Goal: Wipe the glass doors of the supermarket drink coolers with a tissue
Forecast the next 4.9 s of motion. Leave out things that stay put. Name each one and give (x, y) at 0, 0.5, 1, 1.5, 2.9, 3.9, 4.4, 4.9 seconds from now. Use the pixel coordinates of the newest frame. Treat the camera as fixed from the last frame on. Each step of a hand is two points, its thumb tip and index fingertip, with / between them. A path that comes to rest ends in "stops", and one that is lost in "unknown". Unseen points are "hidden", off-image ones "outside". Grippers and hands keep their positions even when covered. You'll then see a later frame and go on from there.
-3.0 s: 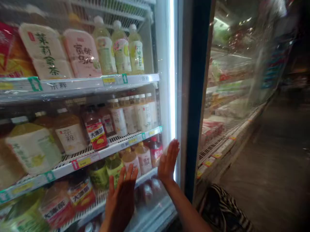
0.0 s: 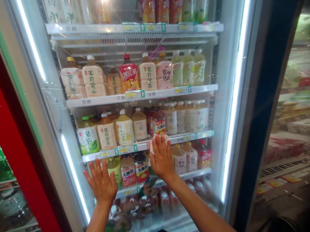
white tissue: (157, 142) (170, 124) (138, 121) (94, 94) hidden (119, 151) (106, 162) (127, 163)
left hand: (112, 172)/(104, 162) (150, 158)/(153, 144) (149, 155)/(135, 127) (116, 114)/(114, 95) (171, 136)/(182, 124) (131, 157)/(135, 144) (116, 167)/(114, 154) (131, 173)/(135, 159)
right hand: (151, 157)/(154, 144) (161, 139)/(167, 125) (130, 147)/(130, 130) (154, 115)/(157, 95) (188, 110)/(193, 91) (140, 145)/(139, 129) (134, 153)/(134, 138) (138, 154)/(137, 140)

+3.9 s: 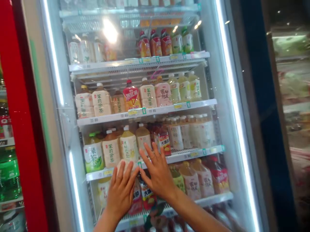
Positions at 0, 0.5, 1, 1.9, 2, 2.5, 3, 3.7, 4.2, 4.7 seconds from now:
white tissue: (123, 166) (109, 178) (130, 180) (145, 152) (152, 184) (161, 190) (143, 172) (125, 159) (162, 172) (165, 160)
left hand: (134, 174)/(137, 160) (119, 185)/(117, 170) (135, 192)/(139, 177) (152, 172)/(156, 156) (155, 195)/(162, 181) (159, 206)/(170, 192) (148, 189)/(155, 175) (134, 175)/(139, 161) (166, 190)/(177, 177) (166, 176)/(176, 163)
right hand: (142, 161)/(141, 144) (137, 169)/(136, 153) (141, 171)/(139, 155) (178, 163)/(180, 150) (178, 163)/(180, 150) (179, 164)/(180, 151) (180, 164)/(179, 152) (179, 165)/(178, 153) (180, 164)/(179, 153) (180, 164)/(182, 152)

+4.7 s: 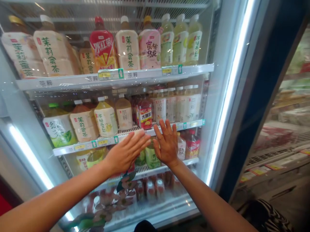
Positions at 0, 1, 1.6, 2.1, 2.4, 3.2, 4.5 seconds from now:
white tissue: (139, 134) (105, 153) (50, 134) (66, 133) (91, 143) (134, 96) (116, 148)
left hand: (138, 150)/(149, 137) (104, 164)/(111, 151) (65, 152)/(59, 137) (78, 152)/(73, 137) (103, 157)/(103, 142) (139, 125)/(150, 108) (116, 162)/(125, 148)

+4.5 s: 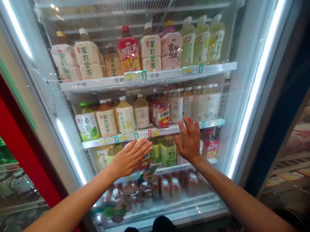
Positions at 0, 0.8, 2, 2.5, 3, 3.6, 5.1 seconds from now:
white tissue: (141, 142) (78, 121) (157, 163) (184, 163) (188, 143) (166, 110) (184, 67)
left hand: (141, 155)/(150, 143) (100, 143)/(93, 127) (158, 172)/(166, 162) (184, 176)/(192, 166) (185, 163)/(195, 151) (121, 141)/(124, 126) (166, 102)/(172, 78)
right hand: (176, 136)/(181, 123) (138, 141)/(136, 126) (173, 163)/(177, 150) (189, 176)/(197, 162) (179, 168)/(185, 152) (159, 129)/(169, 113) (172, 87)/(185, 59)

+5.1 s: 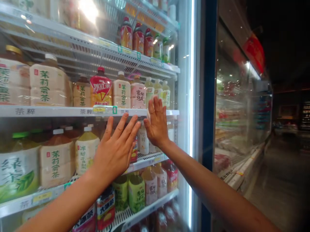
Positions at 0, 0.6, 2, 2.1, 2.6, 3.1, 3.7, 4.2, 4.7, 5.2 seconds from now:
white tissue: (150, 115) hidden (119, 221) outside hidden hidden hidden (197, 199) (157, 191) (127, 160)
left hand: (135, 145)/(140, 124) (157, 162)/(164, 145) outside outside outside outside outside outside (141, 231)/(160, 215) (105, 198)/(106, 179)
right hand: (141, 128)/(149, 110) (164, 142)/(170, 128) outside/(114, 224) outside outside outside/(147, 215) (170, 227)/(180, 216) (185, 210)/(195, 200) (152, 189)/(154, 174) (120, 185)/(125, 168)

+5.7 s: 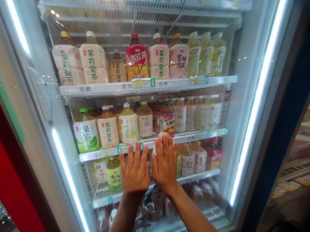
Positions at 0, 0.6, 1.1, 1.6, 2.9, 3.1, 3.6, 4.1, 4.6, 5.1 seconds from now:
white tissue: (162, 140) (167, 135) (170, 117) (138, 100) (238, 53) (230, 68) (240, 86) (241, 93) (167, 126) (146, 99)
left hand: (147, 162)/(146, 147) (146, 163)/(146, 148) (142, 161)/(141, 146) (117, 133)/(111, 111) (190, 95)/(204, 61) (191, 96)/(207, 62) (187, 109)/(201, 83) (169, 142)/(177, 123) (148, 156)/(151, 139) (128, 166)/(127, 150)
right hand: (155, 157)/(160, 143) (162, 152)/(163, 138) (162, 137)/(168, 119) (138, 120)/(133, 97) (218, 77)/(240, 48) (226, 81)/(248, 53) (227, 105)/(244, 84) (217, 115)/(234, 97) (162, 142)/(161, 126) (144, 127)/(138, 108)

